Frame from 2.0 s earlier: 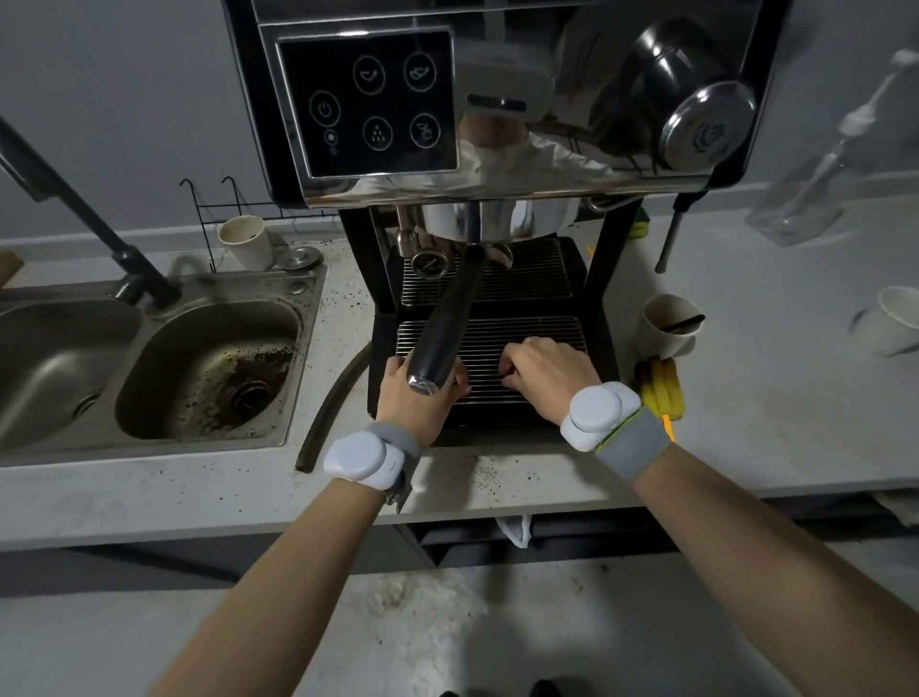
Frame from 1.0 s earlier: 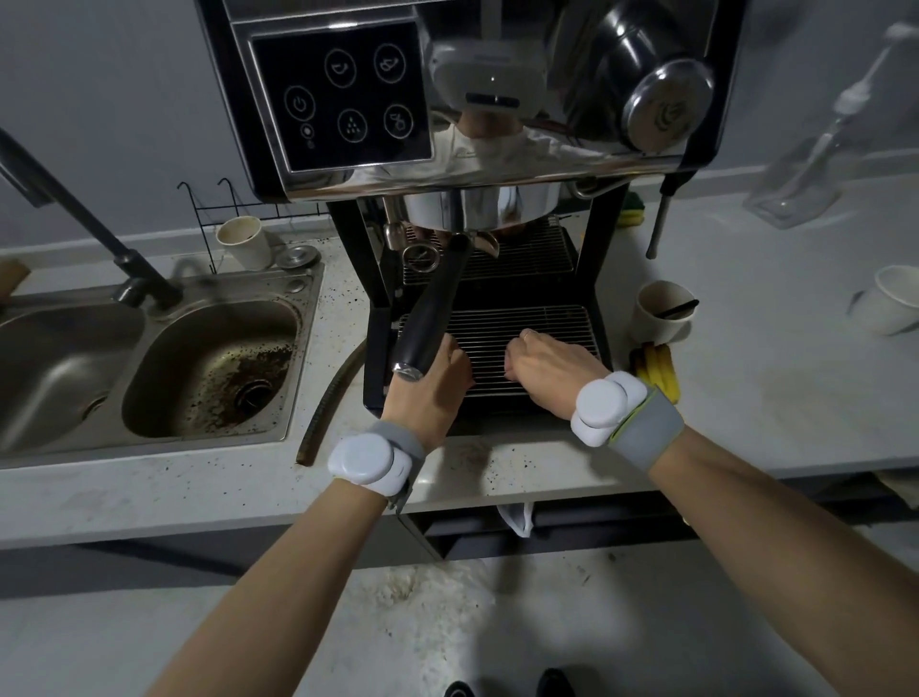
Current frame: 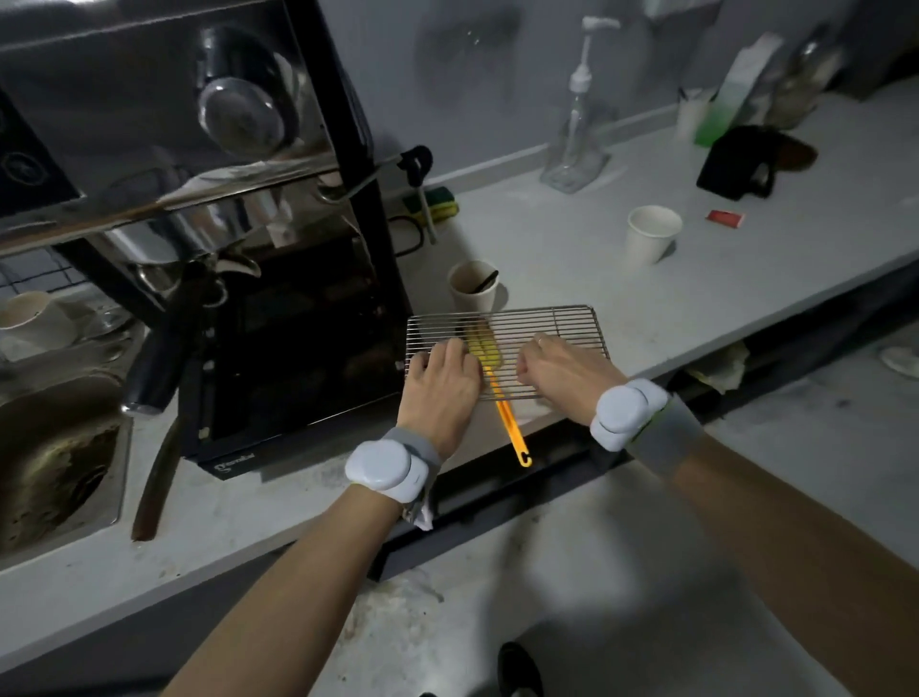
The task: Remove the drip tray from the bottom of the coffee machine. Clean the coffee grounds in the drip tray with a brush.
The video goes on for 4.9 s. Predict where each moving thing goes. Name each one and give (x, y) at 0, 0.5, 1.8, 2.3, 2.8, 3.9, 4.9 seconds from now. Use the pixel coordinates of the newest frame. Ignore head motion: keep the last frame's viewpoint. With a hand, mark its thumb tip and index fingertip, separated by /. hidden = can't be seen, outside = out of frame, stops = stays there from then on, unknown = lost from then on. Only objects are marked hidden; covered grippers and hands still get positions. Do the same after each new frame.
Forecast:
metal wire grate: (505, 352) (573, 356) (586, 354) (577, 364) stops
black drip tray: (299, 371) (299, 371) (299, 371) (299, 371) (299, 371) (301, 385) (295, 398)
left hand: (466, 374)/(466, 363) (535, 364)/(538, 356) (569, 362)/(566, 351) (493, 342)/(489, 325) (321, 386)/(315, 361) (290, 411)/(322, 433) (285, 434)/(303, 445)
right hand: (529, 366)/(525, 358) (604, 363)/(591, 363) (583, 352)/(588, 364) (503, 328)/(503, 330) (350, 374)/(349, 372) (314, 406)/(336, 421) (315, 428)/(333, 434)

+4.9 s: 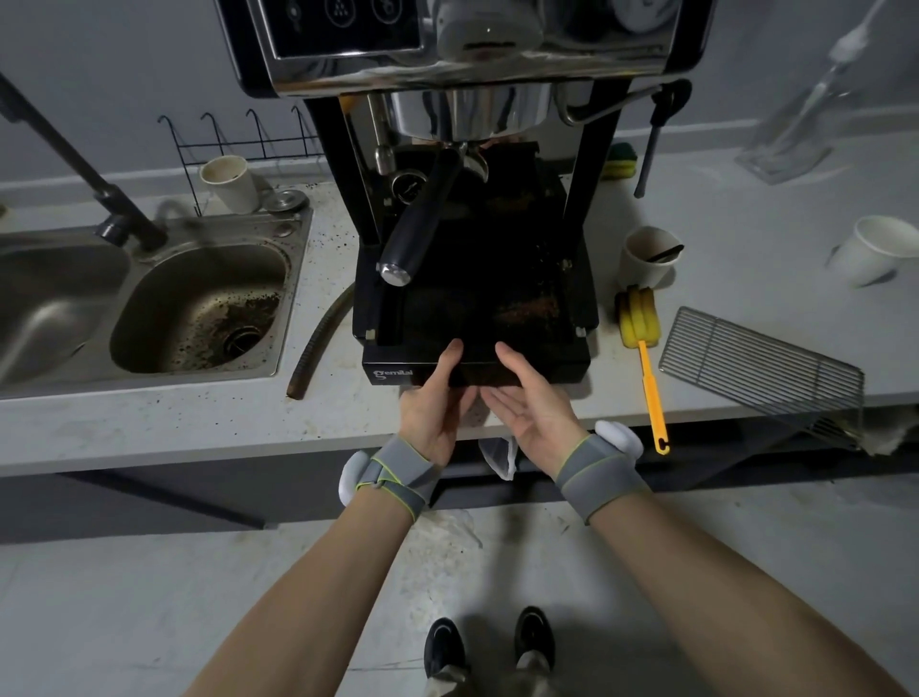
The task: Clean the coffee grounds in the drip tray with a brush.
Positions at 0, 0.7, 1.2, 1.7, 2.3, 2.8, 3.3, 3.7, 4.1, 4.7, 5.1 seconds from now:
black drip tray: (475, 313) (479, 325) (477, 335) (479, 335) (422, 335) (310, 345) (202, 357) (121, 336) (68, 315) (66, 256) (45, 227)
yellow sponge brush: (645, 359) (645, 359) (644, 360) (638, 361) (579, 295) (433, 289) (316, 313) (231, 294) (121, 302) (108, 252) (166, 262)
left hand: (462, 344)/(465, 360) (466, 357)/(468, 376) (463, 370)/(466, 395) (466, 370)/(469, 393) (409, 377)/(418, 397) (300, 393)/(314, 404) (186, 407)/(210, 417) (92, 379)/(123, 387) (42, 354)/(72, 370) (34, 286)/(18, 320) (26, 259)/(11, 277)
right hand: (495, 347)/(495, 359) (618, 367)/(617, 376) (640, 374)/(645, 379) (639, 378)/(639, 382) (597, 332)/(601, 328) (472, 325)/(472, 320) (358, 342)/(359, 340) (266, 321)/(272, 318) (160, 309)/(169, 309) (145, 256)/(149, 257) (195, 269)/(201, 270)

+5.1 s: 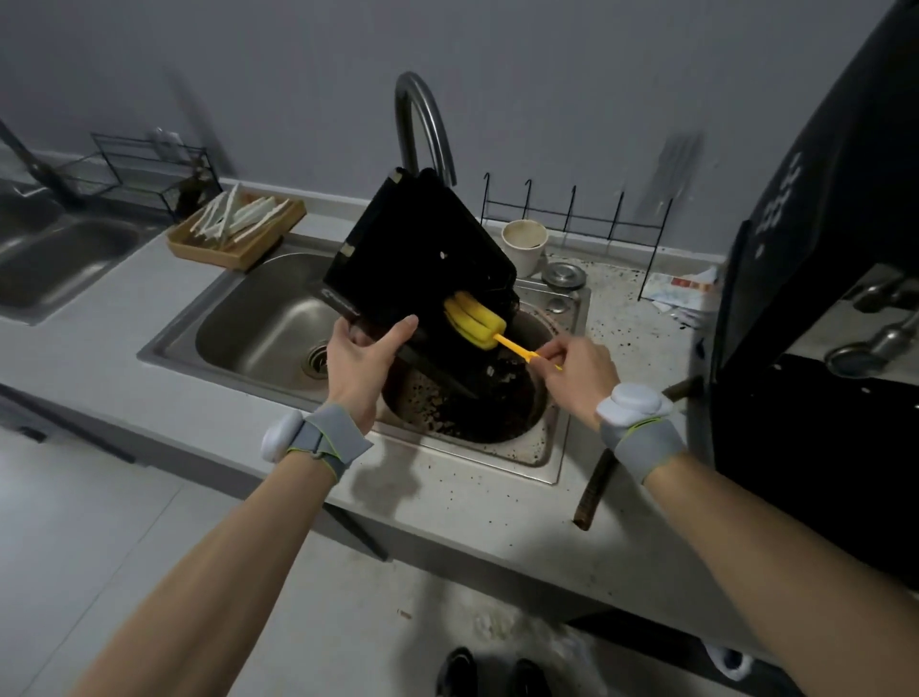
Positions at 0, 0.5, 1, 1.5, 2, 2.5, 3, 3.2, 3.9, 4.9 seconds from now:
black drip tray: (424, 285) (412, 305) (441, 306) (474, 288) (492, 286) (492, 286) (496, 272) (481, 278) (492, 272) (480, 274)
yellow sponge brush: (503, 341) (506, 336) (516, 361) (518, 358) (510, 366) (492, 367) (505, 366) (537, 360) (533, 337) (550, 348)
left hand: (414, 320)/(380, 324) (410, 343)/(374, 325) (425, 352)/(384, 322) (449, 340)/(407, 299) (458, 342)/(418, 294) (455, 341)/(415, 292) (465, 334)/(421, 293) (451, 333)/(408, 291) (469, 336)/(423, 297) (457, 331)/(412, 287)
right hand: (533, 358)/(534, 359) (530, 351)/(529, 353) (544, 374)/(543, 377) (549, 376)/(546, 377) (535, 383)/(533, 385) (519, 384)/(517, 389) (531, 383)/(528, 390) (562, 381)/(562, 386) (552, 357)/(547, 363) (578, 366)/(576, 373)

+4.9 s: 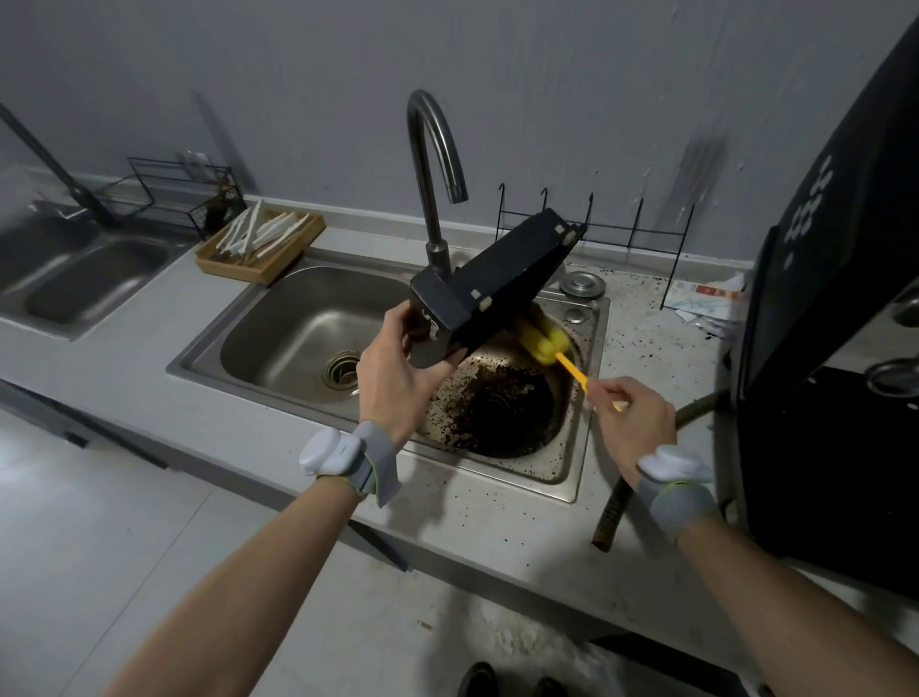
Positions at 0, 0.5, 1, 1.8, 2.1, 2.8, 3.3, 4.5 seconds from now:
black drip tray: (491, 290) (484, 292) (493, 293) (503, 289) (486, 297) (483, 292) (496, 294) (473, 295)
yellow sponge brush: (566, 362) (549, 395) (560, 389) (515, 384) (577, 388) (572, 367) (579, 407) (565, 343)
right hand: (594, 380)/(593, 388) (576, 409)/(573, 418) (585, 404)/(583, 412) (540, 399)/(537, 403) (605, 408)/(602, 413) (601, 392)/(598, 397) (604, 420)/(603, 427) (592, 372)/(588, 376)

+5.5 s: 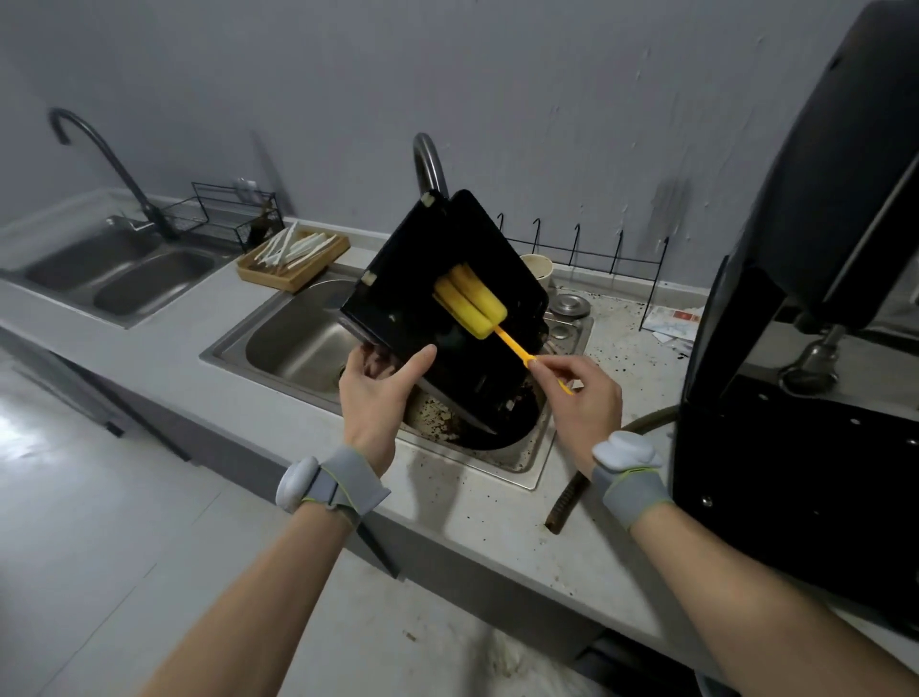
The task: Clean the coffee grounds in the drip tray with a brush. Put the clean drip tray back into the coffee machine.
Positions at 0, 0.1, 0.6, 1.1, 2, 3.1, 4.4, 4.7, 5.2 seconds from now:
black drip tray: (448, 312) (445, 315) (465, 356) (563, 432) (809, 557) (854, 580) (846, 537) (850, 535) (836, 527)
yellow sponge brush: (503, 333) (491, 339) (485, 401) (618, 526) (912, 668) outside outside outside outside
left hand: (435, 353)/(401, 337) (431, 357)/(397, 348) (444, 406)/(424, 418) (538, 496)/(526, 490) (775, 616)/(746, 612) (749, 586)/(738, 611) (755, 545)/(732, 562) (752, 546)/(675, 525) (905, 636)/(890, 617)
right hand: (535, 363)/(533, 362) (528, 367)/(527, 363) (527, 424)/(533, 418) (682, 545)/(781, 508) outside outside outside outside outside

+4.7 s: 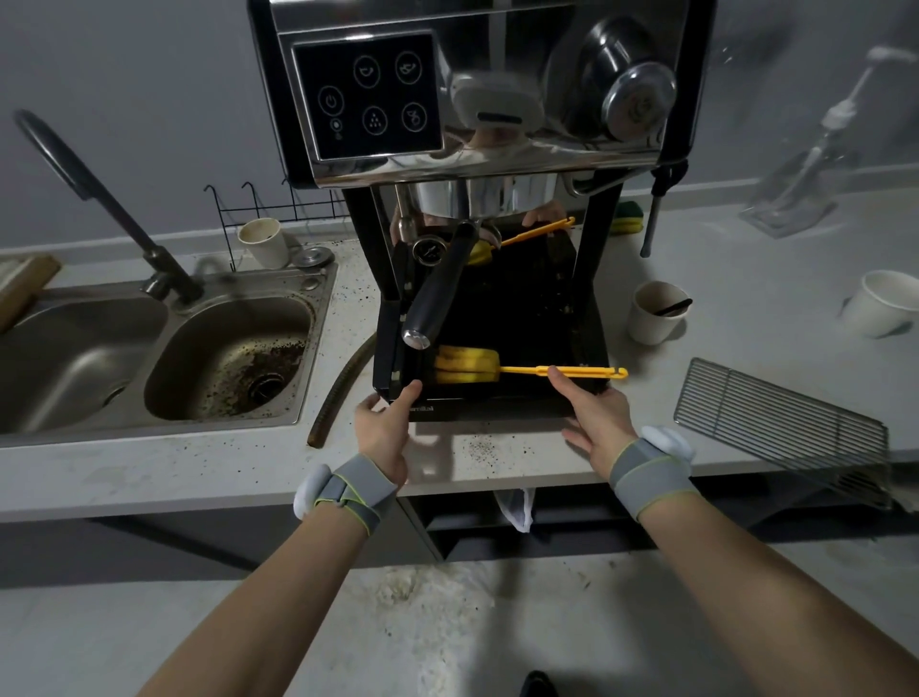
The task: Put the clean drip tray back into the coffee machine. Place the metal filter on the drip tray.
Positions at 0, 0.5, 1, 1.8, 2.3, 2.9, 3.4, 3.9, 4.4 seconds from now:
yellow sponge brush: (520, 369) (530, 371) (532, 368) (537, 360) (601, 351) (658, 400) (643, 412) stops
left hand: (418, 381)/(386, 394) (486, 390)/(484, 384) (540, 364)/(540, 355) (555, 354)/(568, 351) (616, 371)/(632, 368) (652, 423)/(671, 425) (638, 432)/(651, 433) (660, 414)/(662, 414) (741, 411)/(740, 408)
right hand: (549, 368)/(580, 382) (580, 354)/(636, 338) (560, 361)/(556, 347) (575, 363)/(568, 365) (635, 382)/(632, 376) (677, 430)/(668, 442) (653, 443)/(646, 456) (664, 432)/(662, 443) (805, 429)/(787, 434)

